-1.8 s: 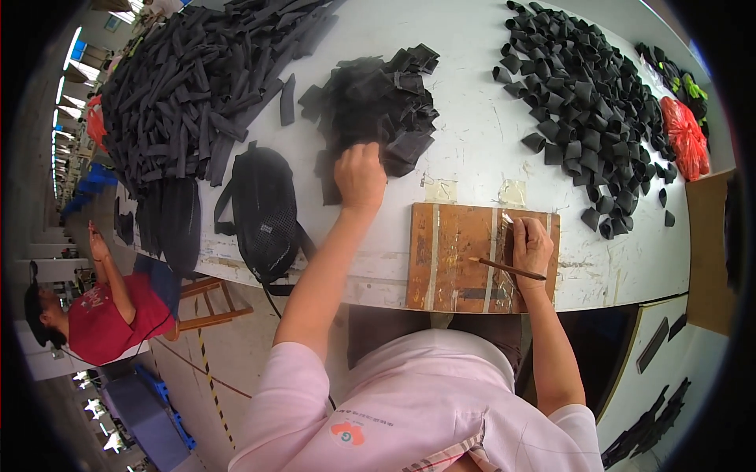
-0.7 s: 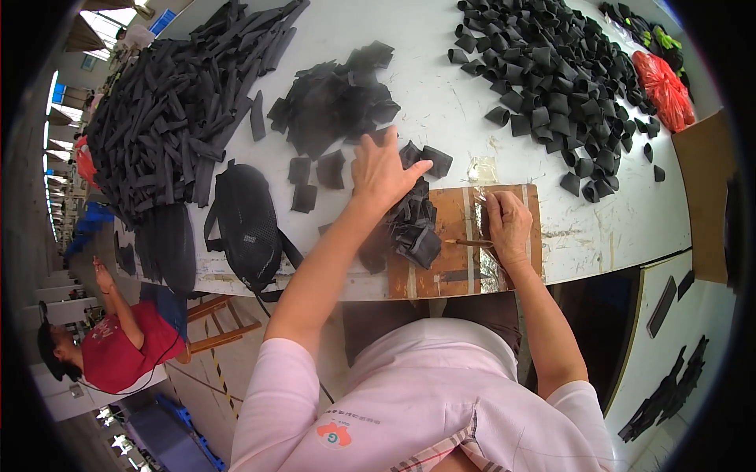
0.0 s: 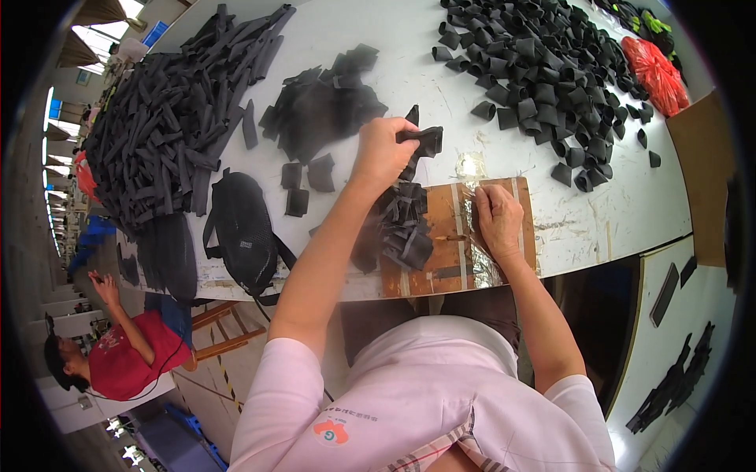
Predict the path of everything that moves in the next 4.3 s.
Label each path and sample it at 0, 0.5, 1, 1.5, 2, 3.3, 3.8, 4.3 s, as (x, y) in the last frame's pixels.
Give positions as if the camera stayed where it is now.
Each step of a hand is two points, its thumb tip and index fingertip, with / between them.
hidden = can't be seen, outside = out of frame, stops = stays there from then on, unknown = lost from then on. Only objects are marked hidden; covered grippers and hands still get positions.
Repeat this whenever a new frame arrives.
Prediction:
small black fabric sleeve: (425, 140) (422, 202) (443, 271) (458, 271) (460, 273) (453, 224) (436, 232) (447, 230)
left hand: (415, 148)/(417, 138) (412, 211)/(411, 201) (432, 277)/(439, 267) (436, 268)/(444, 267) (458, 284)/(453, 282) (437, 220)/(436, 194) (400, 226)/(413, 218) (415, 223)/(423, 219)
right hand: (481, 191)/(484, 197) (490, 197)/(489, 201) (440, 283)/(454, 268) (474, 292)/(474, 281) (456, 297)/(466, 280) (467, 211)/(459, 225) (447, 251)/(465, 229) (462, 232)/(473, 235)

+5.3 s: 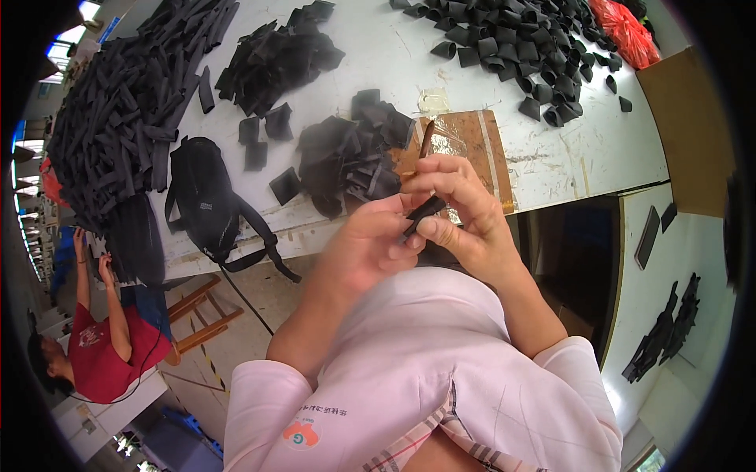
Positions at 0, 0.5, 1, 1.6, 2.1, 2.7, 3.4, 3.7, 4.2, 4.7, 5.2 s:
small black fabric sleeve: (425, 210) (452, 211) (422, 193) (427, 163) (427, 146) (402, 149) (471, 111) (491, 101) stops
small black fabric sleeve: hidden hidden hidden hidden hidden hidden hidden hidden (414, 197) (415, 203) (418, 153)
left hand: (398, 216)/(426, 199) (434, 217)/(432, 206) (414, 203)/(411, 195) (393, 159)/(401, 135) (434, 136)/(434, 115) (369, 145)/(376, 137) (426, 127)/(405, 120) (405, 125)/(396, 121) (410, 197)/(406, 193) (406, 203)/(403, 188) (391, 136)/(408, 120)
right hand: (425, 214)/(423, 181) (459, 192)/(451, 200) (428, 213)/(433, 199) (446, 134)/(441, 164) (442, 143)/(450, 119) (425, 155)/(435, 149) (495, 123)/(474, 136) (459, 166)/(450, 180) (416, 203)/(422, 189) (434, 191)/(434, 201) (431, 118)/(422, 151)

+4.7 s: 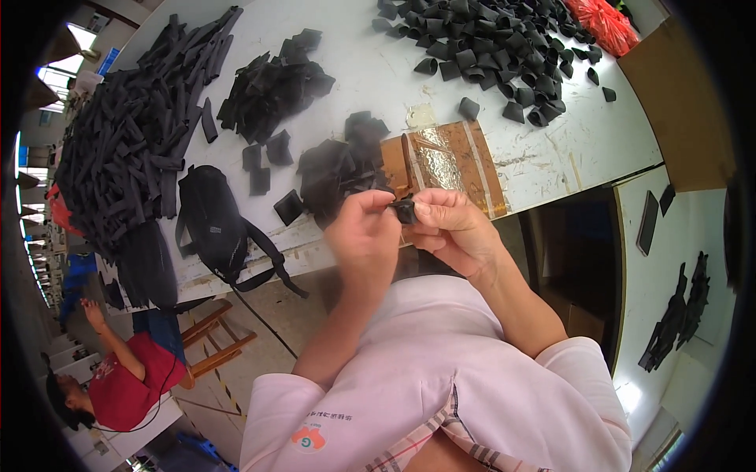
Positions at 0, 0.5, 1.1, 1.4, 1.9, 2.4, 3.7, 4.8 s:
small black fabric sleeve: (404, 211) (400, 164) (382, 146) (394, 153) hidden hidden hidden hidden
small black fabric sleeve: hidden hidden hidden (383, 195) (385, 200) (401, 208) (405, 203) (409, 158)
left hand: (396, 213)/(392, 198) (374, 151)/(389, 135) (337, 146)/(348, 137) (362, 154)/(368, 147) (398, 202)/(381, 187) (388, 218)/(391, 215) (397, 206)/(394, 197) (401, 151)/(401, 135)
right hand: (420, 198)/(422, 207) (407, 130)/(404, 162) (408, 158)/(406, 141) (412, 163)/(421, 159) (457, 95)/(442, 106) (410, 195)/(396, 213) (417, 205)/(416, 197) (411, 166)/(420, 136)

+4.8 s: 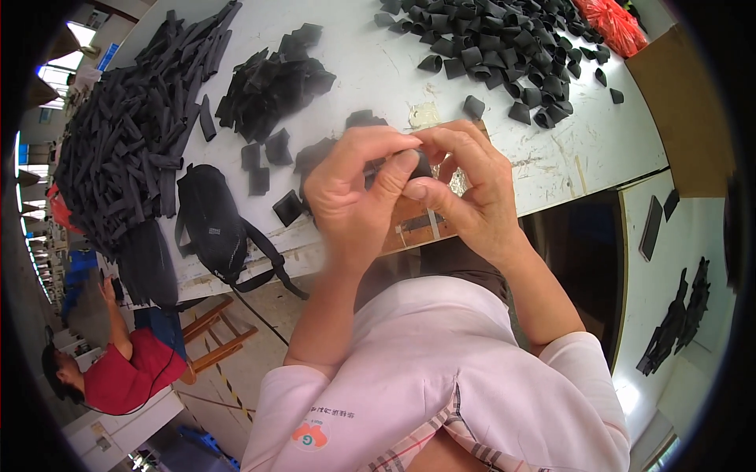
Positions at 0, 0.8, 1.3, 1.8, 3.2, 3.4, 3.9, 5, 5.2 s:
small black fabric sleeve: (413, 166) (520, 11) hidden hidden hidden hidden hidden hidden hidden
small black fabric sleeve: (288, 208) (285, 202) (283, 198) (409, 226) (411, 175) (408, 166) (392, 171) hidden hidden
small black fabric sleeve: hidden hidden hidden hidden hidden hidden hidden (390, 176) (415, 210)
left hand: (406, 160)/(405, 142) (293, 190)/(281, 180) (291, 206)/(285, 200) (385, 228)/(388, 210) (379, 165)/(385, 141) (406, 156)/(397, 129) (349, 169)/(359, 160) (381, 187)/(383, 184) (388, 230)/(386, 221)
right hand: (416, 176)/(426, 144) (509, 63)/(484, 66) (392, 225)/(388, 240) (410, 202)/(406, 209) (414, 139)/(416, 169) (424, 159)/(429, 143) (414, 176)/(426, 168) (414, 187)/(401, 205) (411, 190)/(401, 198)

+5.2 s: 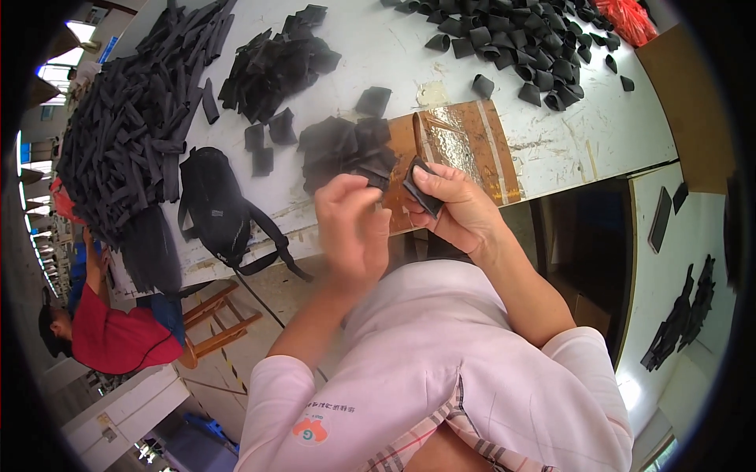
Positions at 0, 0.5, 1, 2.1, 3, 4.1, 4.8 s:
small black fabric sleeve: (423, 188) (430, 187) (410, 170) (422, 148) (393, 132) outside hidden
small black fabric sleeve: (373, 101) (373, 101) (373, 101) (373, 101) (373, 101) (373, 101) (404, 163)
left hand: (395, 208)/(394, 198) (418, 190)/(419, 183) (401, 185)/(399, 180) (387, 144)/(391, 132) (360, 124)/(371, 120) (355, 89)/(338, 81) (400, 182)/(408, 172)
right hand: (419, 167)/(409, 176) (426, 164)/(424, 174) (417, 189)/(420, 180) (451, 114)/(448, 149) (403, 163)/(420, 124) (507, 30)/(482, 43) (419, 184)/(421, 176)

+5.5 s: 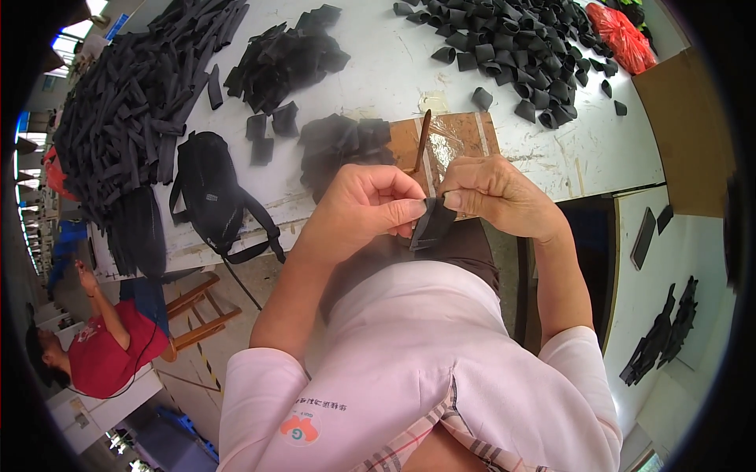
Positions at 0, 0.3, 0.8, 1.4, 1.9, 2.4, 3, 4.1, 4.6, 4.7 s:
small black fabric sleeve: (432, 222) (421, 169) (422, 177) (417, 147) (398, 122) (407, 139) hidden hidden hidden hidden
small black fabric sleeve: (261, 151) (261, 151) (261, 151) (261, 151) (261, 151) (261, 151) (249, 160) (421, 204) (415, 199) (415, 185)
left hand: (424, 205)/(424, 202) (422, 177)/(420, 176) (414, 178)/(412, 156) (393, 132)/(402, 118) (357, 114)/(371, 111) (369, 132)/(376, 132) (266, 149)/(250, 147) (398, 190)/(396, 179) (405, 194)/(405, 192) (409, 189)/(408, 188)
right hand: (443, 195)/(450, 198) (427, 186)/(437, 177) (437, 169)/(436, 170) (428, 118)/(425, 148) (419, 146)/(432, 122) (425, 142)/(427, 130) (493, 107)/(473, 121) (425, 169)/(418, 182) (424, 172)/(435, 164) (420, 187)/(433, 172)

